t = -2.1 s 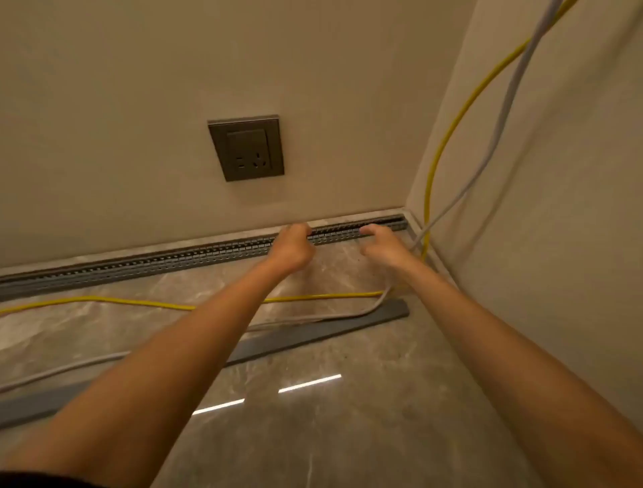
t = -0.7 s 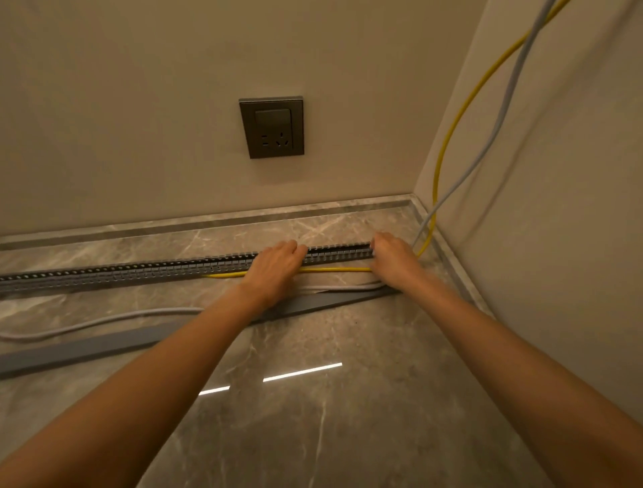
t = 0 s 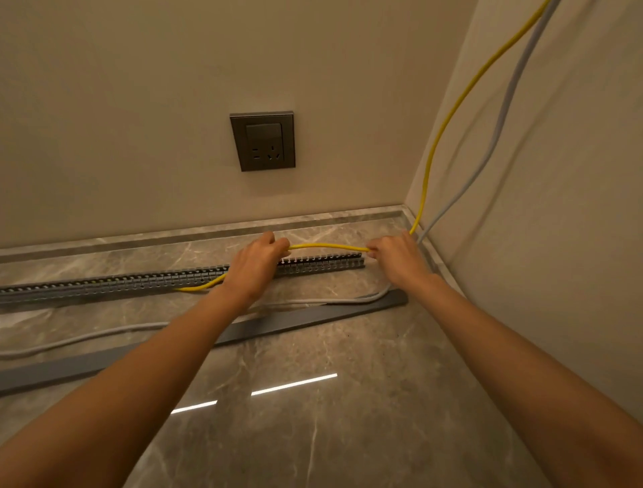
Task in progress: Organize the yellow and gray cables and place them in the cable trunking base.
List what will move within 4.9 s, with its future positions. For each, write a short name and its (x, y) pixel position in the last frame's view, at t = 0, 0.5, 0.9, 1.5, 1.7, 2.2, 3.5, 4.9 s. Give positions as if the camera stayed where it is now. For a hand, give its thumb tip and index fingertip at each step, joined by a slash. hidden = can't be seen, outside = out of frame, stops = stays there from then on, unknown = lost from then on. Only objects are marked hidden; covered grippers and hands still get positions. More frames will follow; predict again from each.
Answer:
gray slotted cable trunking base: (171, 280) (171, 280) (171, 280) (196, 276) (195, 277) (189, 277) (187, 275) (135, 275)
yellow cable: (332, 246) (336, 260) (341, 259) (350, 257) (349, 257) (367, 255) (350, 259) (342, 258)
gray cable: (327, 301) (327, 301) (327, 301) (347, 295) (346, 291) (342, 260) (344, 261) (264, 257)
left hand: (282, 253)/(281, 248) (286, 263)/(286, 256) (314, 266)/(316, 255) (321, 260)/(321, 256) (325, 256)/(319, 262) (318, 264)/(320, 261) (315, 276)/(318, 258) (227, 266)/(237, 250)
right hand: (370, 247)/(370, 252) (374, 256)/(366, 254) (374, 258)/(368, 254) (368, 284)/(379, 285) (366, 283)/(385, 288) (358, 254)/(371, 253) (377, 257)/(371, 258) (274, 262)/(274, 259)

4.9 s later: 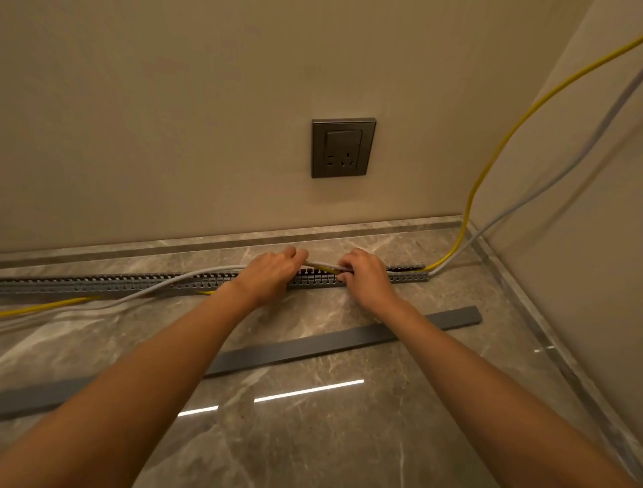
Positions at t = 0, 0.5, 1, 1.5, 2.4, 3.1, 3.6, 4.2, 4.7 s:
gray slotted cable trunking base: (206, 282) (208, 283) (214, 283) (226, 283) (226, 281) (157, 286) (154, 284) (150, 282) (170, 281)
yellow cable: (412, 271) (411, 271) (411, 273) (414, 276) (369, 270) (376, 272) (351, 271) (344, 273) (355, 275)
gray cable: (332, 267) (331, 272) (338, 275) (346, 279) (353, 272) (342, 273) (328, 272) (325, 270) (333, 272)
left hand: (292, 275)/(301, 258) (298, 270)/(301, 264) (311, 267)/(311, 265) (323, 271)/(321, 269) (318, 286)/(330, 261) (231, 288)/(231, 266) (240, 286)/(234, 267) (214, 258)/(227, 251) (238, 266)/(239, 261)
right hand: (339, 271)/(337, 269) (342, 273)/(338, 270) (356, 276)/(347, 272) (363, 280)/(350, 270) (390, 270)/(379, 261) (289, 278)/(281, 266) (274, 273)/(272, 262) (275, 271)/(274, 270) (282, 275)/(279, 274)

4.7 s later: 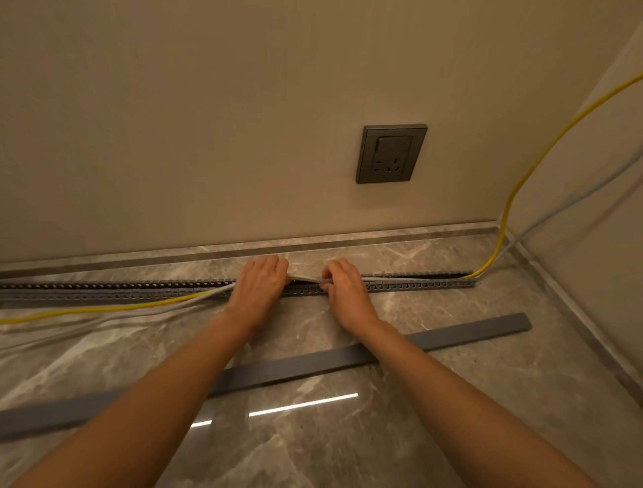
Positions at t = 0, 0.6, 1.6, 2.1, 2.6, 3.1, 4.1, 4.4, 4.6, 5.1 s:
gray slotted cable trunking base: (216, 288) (217, 287) (222, 287) (240, 291) (268, 291) (285, 290) (284, 291) (239, 293) (194, 292) (181, 289)
yellow cable: (402, 281) (396, 280) (405, 281) (413, 283) (458, 282) (434, 284) (432, 281) (431, 282) (382, 281) (331, 284)
gray cable: (377, 279) (380, 279) (389, 281) (402, 282) (389, 283) (418, 285) (416, 284) (367, 285) (307, 282) (253, 282)
left hand: (283, 272)/(282, 267) (289, 278)/(293, 275) (301, 276)/(301, 272) (310, 285)/(315, 273) (361, 297)/(371, 279) (385, 283)/(387, 275) (376, 284)/(379, 276) (305, 279)/(308, 268) (255, 293)/(254, 278) (201, 289)/(215, 277)
right hand: (327, 281)/(323, 280) (327, 282)/(325, 282) (338, 283)/(335, 277) (355, 287)/(348, 277) (409, 284)/(395, 274) (452, 283)/(436, 270) (466, 276)/(460, 257) (382, 275)/(371, 261) (318, 281)/(305, 272) (260, 283)/(259, 277)

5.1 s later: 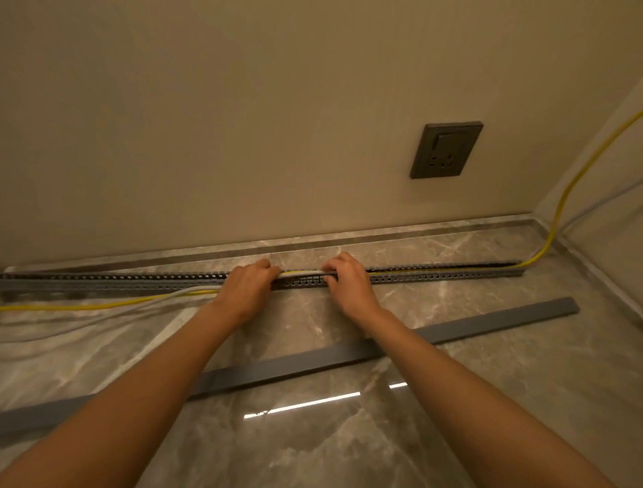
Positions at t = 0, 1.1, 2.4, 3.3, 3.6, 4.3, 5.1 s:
gray slotted cable trunking base: (251, 280) (256, 279) (293, 283) (291, 285) (269, 286) (245, 289) (261, 292)
yellow cable: (392, 273) (387, 275) (395, 277) (457, 275) (407, 279) (376, 279) (378, 284)
gray cable: (316, 273) (323, 277) (400, 277) (386, 280) (336, 280) (327, 281) (302, 287)
left hand: (269, 279)/(278, 268) (307, 272)/(301, 268) (370, 276)/(369, 271) (356, 273)/(364, 273) (291, 279)/(294, 272) (227, 280)/(234, 271) (259, 284)/(261, 278)
right hand: (325, 273)/(321, 268) (330, 281)/(325, 270) (427, 273)/(415, 267) (407, 277)/(404, 271) (357, 281)/(350, 274) (294, 283)/(282, 272) (317, 292)/(313, 279)

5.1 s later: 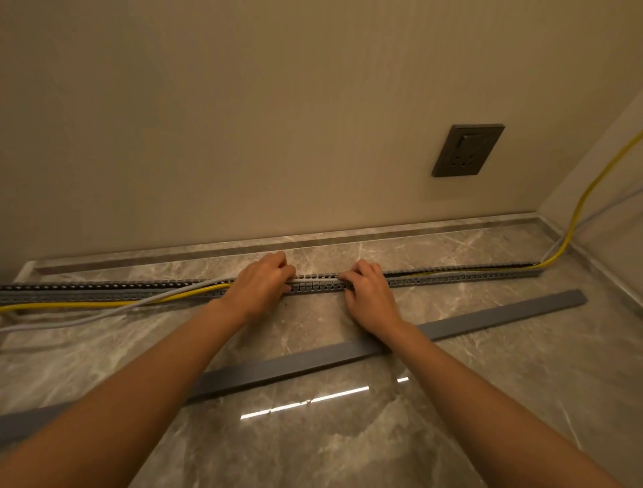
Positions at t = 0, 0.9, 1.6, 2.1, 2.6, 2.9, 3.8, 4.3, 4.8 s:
gray slotted cable trunking base: (291, 286) (276, 287) (279, 286) (248, 288) (245, 301) (245, 304) (252, 302) stops
yellow cable: (407, 277) (413, 276) (405, 277) (316, 284) (250, 301) (251, 302) (265, 302) (284, 299) (311, 298)
gray cable: (332, 281) (336, 283) (318, 281) (311, 283) (322, 292) (323, 292) (327, 291) (343, 290) (316, 297)
left hand: (290, 278)/(291, 272) (297, 275)/(291, 277) (270, 279)/(272, 275) (210, 287)/(215, 281) (222, 290)/(221, 289) (234, 291)/(229, 287) (233, 295)/(240, 291) (242, 292)/(249, 290) (290, 297)/(295, 291)
right hand: (347, 285)/(340, 273) (352, 289)/(343, 277) (337, 286)/(331, 281) (265, 283)/(259, 280) (267, 289)/(268, 293) (270, 290)/(270, 293) (274, 310)/(271, 294) (302, 297)/(300, 296) (324, 296)/(321, 290)

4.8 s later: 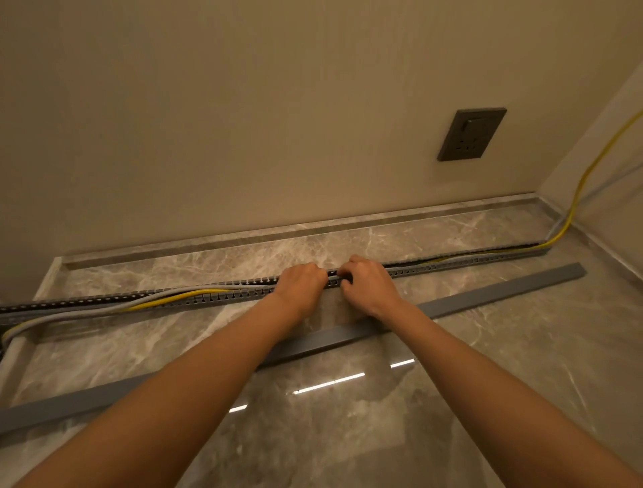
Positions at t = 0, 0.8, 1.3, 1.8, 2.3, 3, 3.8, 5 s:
gray slotted cable trunking base: (276, 287) (289, 284) (274, 286) (260, 287) (269, 287) (269, 287) (261, 288) (232, 291)
yellow cable: (332, 280) (317, 280) (274, 286) (263, 286) (272, 286) (289, 283) (288, 283) (217, 288)
gray cable: (337, 279) (373, 272) (284, 284) (273, 284) (282, 284) (299, 282) (303, 282) (240, 286)
left hand: (312, 279)/(316, 274) (267, 279)/(269, 277) (169, 297)/(163, 292) (160, 292)/(160, 290) (184, 289)/(183, 288) (179, 288)/(189, 285) (169, 288)/(187, 275) (98, 285)/(97, 287)
right hand: (345, 277)/(340, 272) (330, 266)/(328, 270) (209, 281)/(213, 275) (217, 283)/(215, 288) (218, 285)/(221, 291) (240, 295)/(231, 285) (232, 294)/(236, 294) (155, 288)/(159, 292)

